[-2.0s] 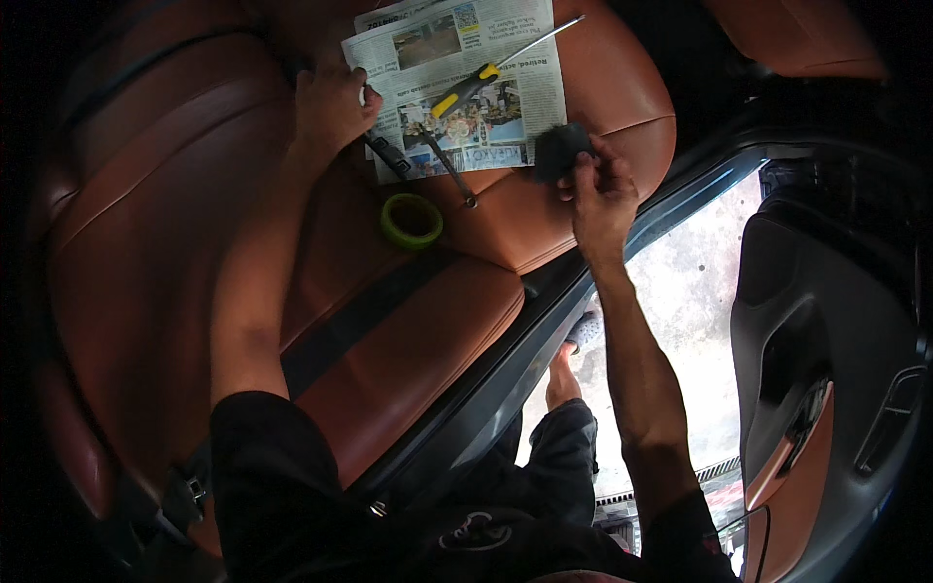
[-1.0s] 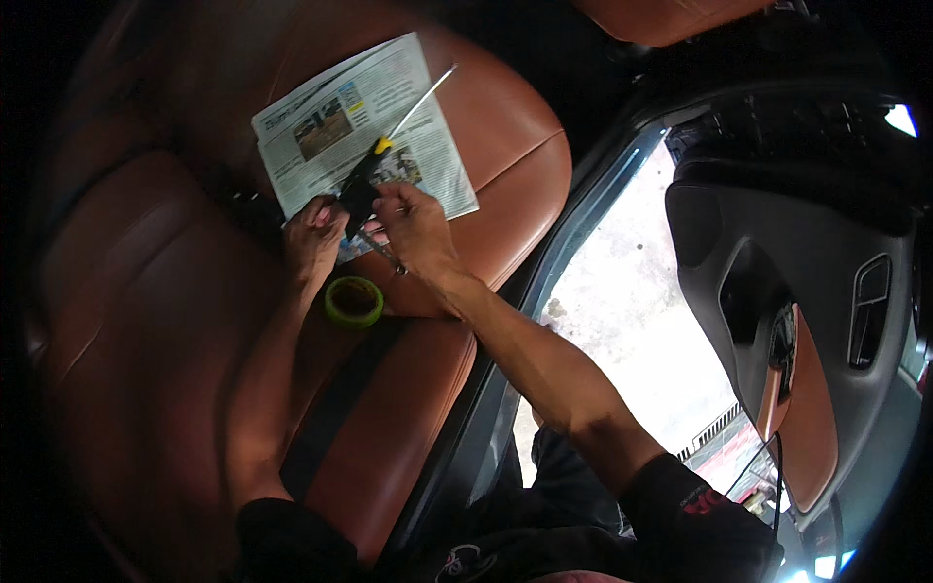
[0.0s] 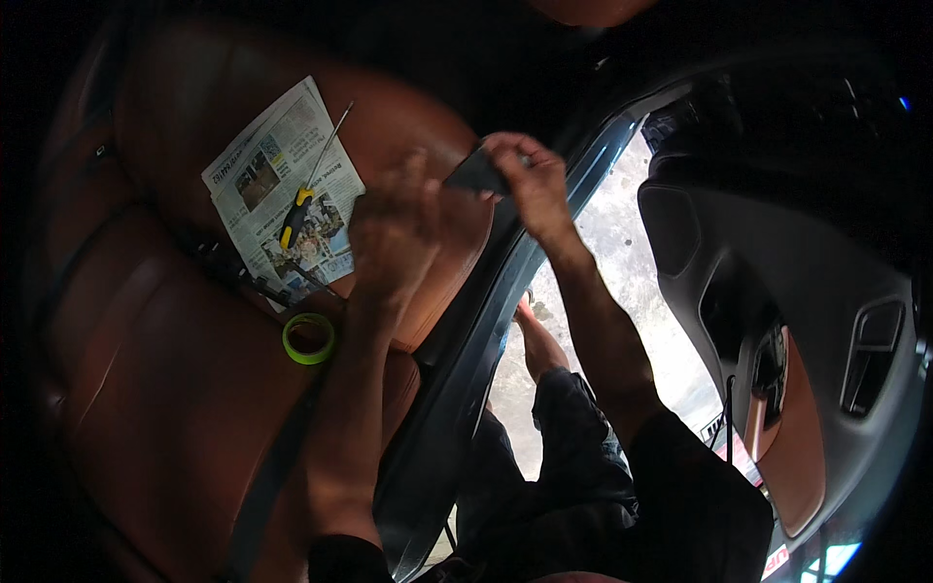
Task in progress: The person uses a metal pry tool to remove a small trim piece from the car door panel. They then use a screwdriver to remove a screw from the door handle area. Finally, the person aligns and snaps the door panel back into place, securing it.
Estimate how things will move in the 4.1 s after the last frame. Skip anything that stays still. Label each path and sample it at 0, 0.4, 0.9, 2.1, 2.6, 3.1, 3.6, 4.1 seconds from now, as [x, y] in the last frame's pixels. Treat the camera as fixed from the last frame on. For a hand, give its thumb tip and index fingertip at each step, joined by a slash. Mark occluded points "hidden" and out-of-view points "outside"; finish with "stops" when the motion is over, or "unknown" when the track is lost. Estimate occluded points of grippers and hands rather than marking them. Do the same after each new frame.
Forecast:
small black trim cover: [480, 173] [526, 119] hidden hidden hidden hidden hidden hidden
dark window switch panel: [232, 268] [232, 268] [222, 265] [231, 163] [217, 202] [205, 235] [416, 59] [214, 272]
left hand: [422, 190]/[413, 165] [238, 277]/[221, 291] [246, 281]/[243, 296] [268, 215]/[261, 224] [247, 254]/[240, 260] [249, 277]/[237, 283] [326, 153]/[336, 112] [265, 288]/[256, 287]
right hand: [495, 146]/[487, 146] [535, 101]/[532, 105] [522, 102]/[526, 103] [538, 135]/[540, 128] [526, 108]/[544, 98] [538, 128]/[546, 115] [559, 84]/[545, 83] [576, 169]/[566, 162]

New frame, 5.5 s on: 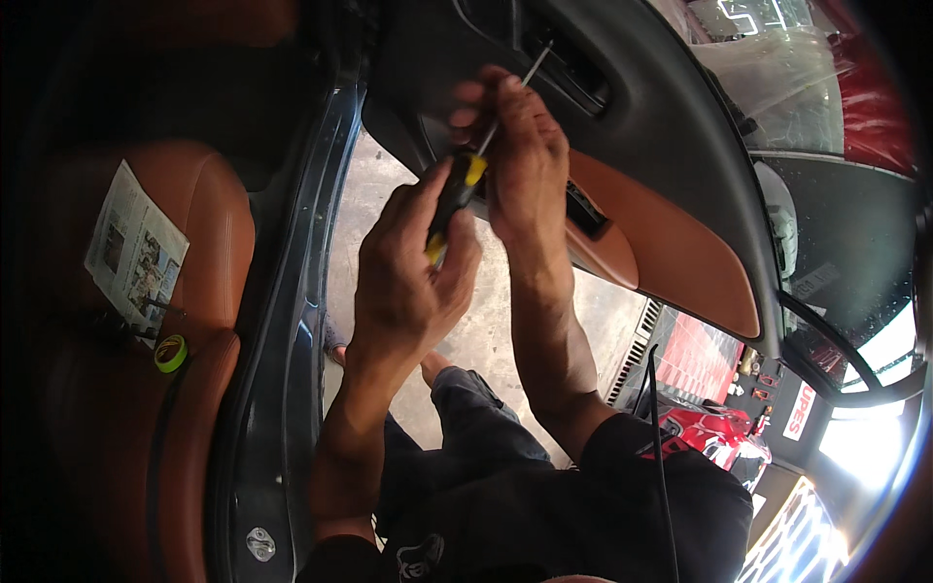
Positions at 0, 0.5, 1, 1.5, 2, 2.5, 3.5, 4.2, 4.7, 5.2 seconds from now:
yellow and black screwdriver: [474, 168] [495, 119] [491, 103] [496, 118] [496, 114] [486, 109] [467, 114] [474, 122] stops
left hand: [463, 217]/[444, 168] [494, 171]/[469, 117] [468, 179]/[480, 109] [489, 171]/[469, 116] [487, 169]/[483, 105] [487, 171]/[463, 139] [451, 178]/[409, 170] [460, 191]/[422, 170] [478, 194]/[428, 153] [472, 198]/[426, 169]
right hand: [514, 79]/[477, 77] [528, 51]/[489, 47] [536, 53]/[495, 41] [540, 57]/[500, 70] [550, 35]/[520, 55] [542, 37]/[507, 61] [527, 43]/[490, 54] [522, 42]/[482, 54] [522, 52]/[479, 57] [522, 43]/[497, 50]

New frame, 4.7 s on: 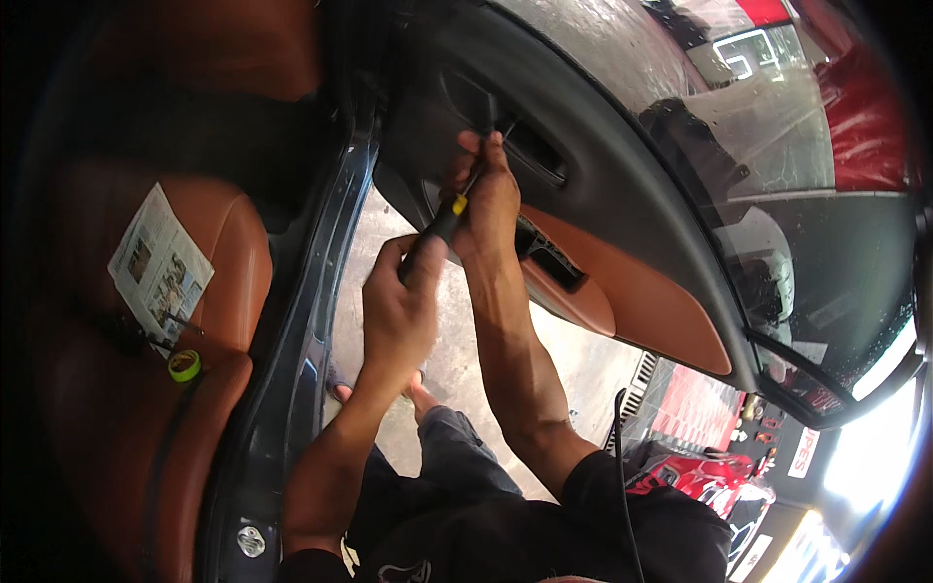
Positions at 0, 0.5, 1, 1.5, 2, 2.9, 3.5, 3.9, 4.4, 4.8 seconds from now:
yellow and black screwdriver: [458, 206] [440, 214] [436, 214] [437, 204] [425, 215] [430, 214] [449, 181] [443, 192] [347, 283] [185, 304]
left hand: [454, 258]/[420, 225] [452, 260]/[419, 235] [451, 258]/[414, 252] [447, 257]/[413, 240] [443, 256]/[407, 228] [432, 245]/[405, 230] [445, 217]/[411, 201] [449, 215]/[424, 219] [398, 300]/[377, 278] [195, 318]/[206, 321]
right hand: [499, 137]/[464, 142] [499, 129]/[479, 136] [507, 130]/[481, 137] [504, 127]/[483, 135] [503, 127]/[488, 133] [502, 129]/[487, 143] [528, 116]/[519, 104] [532, 107]/[522, 108] [527, 124]/[527, 121] [333, 218]/[333, 215]

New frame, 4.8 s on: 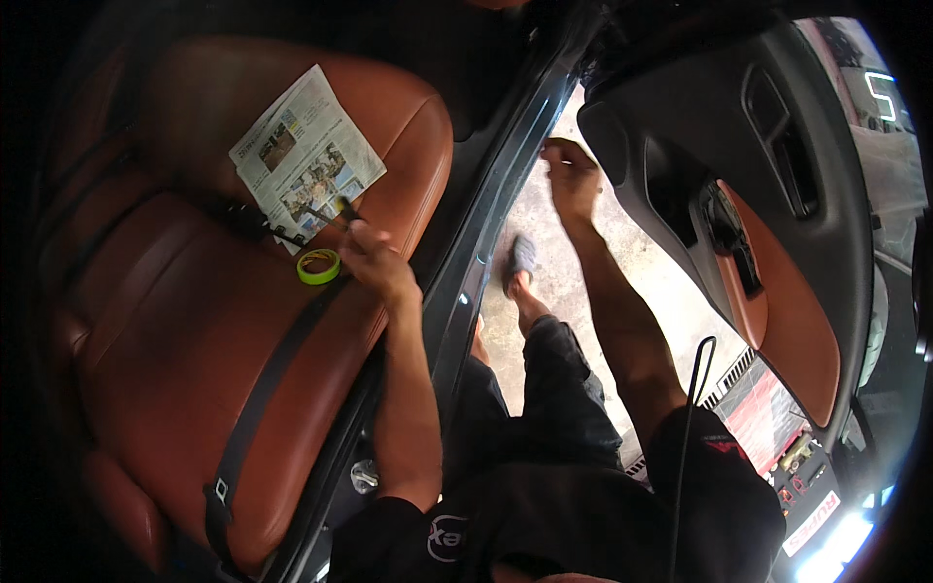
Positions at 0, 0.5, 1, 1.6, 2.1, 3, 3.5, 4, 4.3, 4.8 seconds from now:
yellow and black screwdriver: [344, 207] [316, 195] [316, 198] [309, 243] stops
left hand: [354, 223]/[364, 227] [350, 201]/[324, 222] [350, 203]/[324, 226] [423, 236]/[382, 247] [505, 364]/[494, 353] [694, 384]/[691, 359] [640, 265]/[624, 258] [623, 156]/[583, 139] [714, 124]/[652, 45] [740, 125]/[688, 38]
right hand: [548, 148]/[546, 144] [472, 92]/[477, 99] [466, 114]/[477, 117] [704, 558]/[704, 522] outside [775, 434]/[771, 421] [760, 372]/[747, 347] [829, 294]/[881, 285] [805, 219]/[872, 211] [816, 213]/[869, 216]

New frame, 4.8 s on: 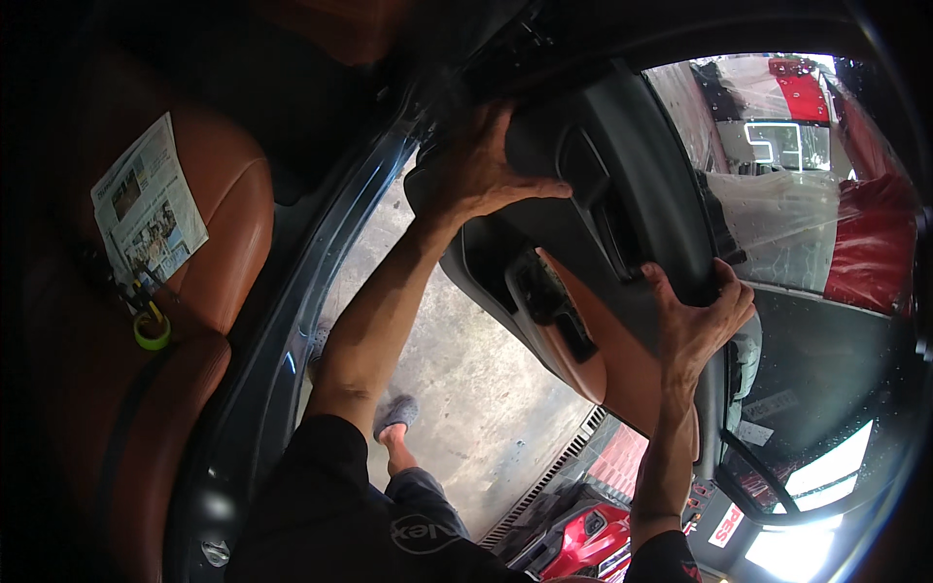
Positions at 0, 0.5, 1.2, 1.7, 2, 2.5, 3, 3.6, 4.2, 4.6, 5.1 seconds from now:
black and brown car door panel: [583, 277] [577, 270] [590, 263] [589, 268] [593, 268] [592, 271] [585, 265] [582, 276] [580, 287] [624, 344] [637, 374]
left hand: [559, 187]/[514, 98] [386, 186]/[394, 195] [413, 190]/[419, 186] [422, 228]/[427, 231] [438, 285]/[481, 283] [457, 297]/[502, 292] [451, 290]/[490, 277] [471, 302]/[503, 295] [481, 305]/[509, 299] [556, 342]/[555, 323] [557, 365]/[571, 340]
right hand: [649, 270]/[719, 262] [656, 290]/[725, 262] [674, 313]/[752, 279] [684, 310]/[753, 278] [685, 302]/[752, 271] [693, 290]/[749, 263] [685, 280]/[748, 248] [674, 275]/[738, 249] [666, 270]/[722, 245] [618, 369]/[653, 358] [668, 436]/[654, 423]

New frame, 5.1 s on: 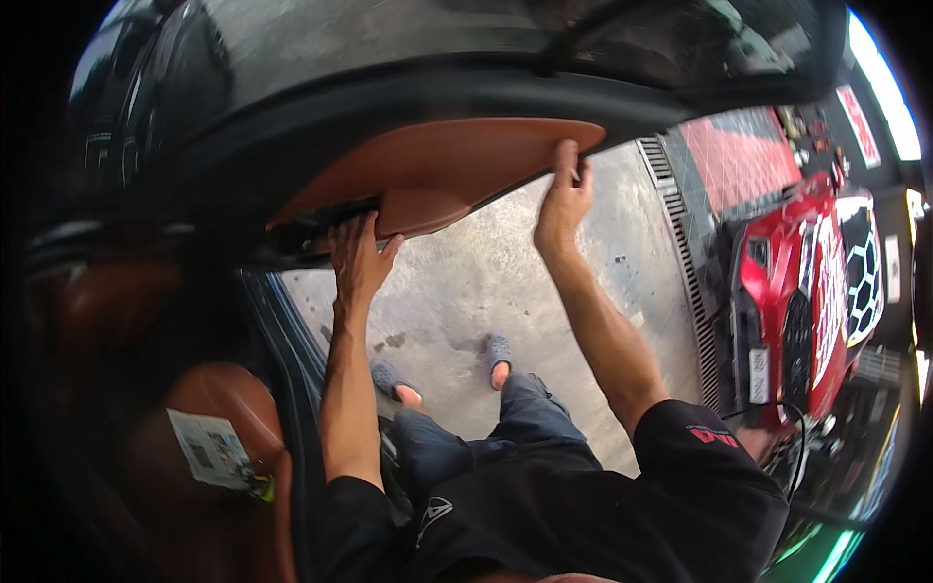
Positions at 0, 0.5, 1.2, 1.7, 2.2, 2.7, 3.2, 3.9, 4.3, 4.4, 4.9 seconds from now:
black and brown car door panel: [386, 178] [502, 154] [459, 160] [430, 166] [352, 190] [289, 212] [365, 197] [365, 197] [426, 202] [372, 167] [368, 181]
left hand: [397, 237]/[375, 213] [476, 140]/[449, 55] [472, 134]/[439, 71] [471, 139]/[443, 78] [417, 137]/[368, 85] [224, 185]/[178, 184] [418, 236]/[374, 215] [406, 242]/[374, 220] [392, 244]/[356, 230] [387, 240]/[356, 223] [370, 219]/[344, 202]
right hand: [570, 145]/[568, 146] [586, 133]/[615, 134] [562, 133]/[595, 79] [560, 135]/[591, 85] [578, 126]/[607, 82] [585, 127]/[617, 76] [580, 121]/[610, 70] [588, 103]/[642, 67] [574, 144]/[619, 126] [567, 170]/[597, 152] [404, 224]/[455, 189]

